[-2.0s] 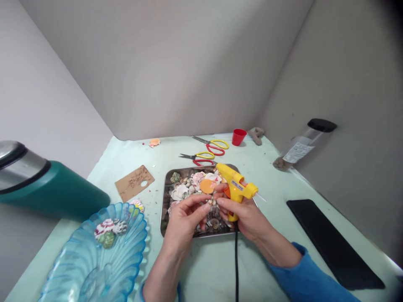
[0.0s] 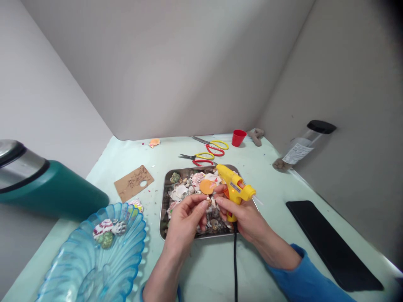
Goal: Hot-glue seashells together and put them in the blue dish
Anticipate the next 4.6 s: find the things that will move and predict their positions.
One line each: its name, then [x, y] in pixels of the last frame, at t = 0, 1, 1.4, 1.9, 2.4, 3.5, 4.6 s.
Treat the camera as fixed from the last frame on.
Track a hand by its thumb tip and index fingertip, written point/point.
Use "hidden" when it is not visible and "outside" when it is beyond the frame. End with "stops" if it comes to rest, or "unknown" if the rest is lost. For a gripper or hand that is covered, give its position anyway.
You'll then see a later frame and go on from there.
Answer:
yellow hot glue gun: [235, 186] [235, 188] [237, 187] [237, 187] [235, 197] [226, 207] [225, 206]
small pale seashell: [210, 200] [210, 200] [213, 199] [211, 201] [199, 196] [187, 194] [188, 193]
left hand: [211, 200]/[208, 200] [211, 201]/[208, 202] [205, 198]/[205, 192] [212, 201]/[207, 201] [198, 196]/[195, 196] [188, 191]/[187, 195] [187, 192]/[187, 193]
right hand: [216, 197]/[217, 191] [216, 198]/[217, 193] [216, 196]/[218, 192] [217, 196]/[218, 191] [216, 208]/[213, 204] [218, 221]/[219, 229] [215, 219]/[222, 230]

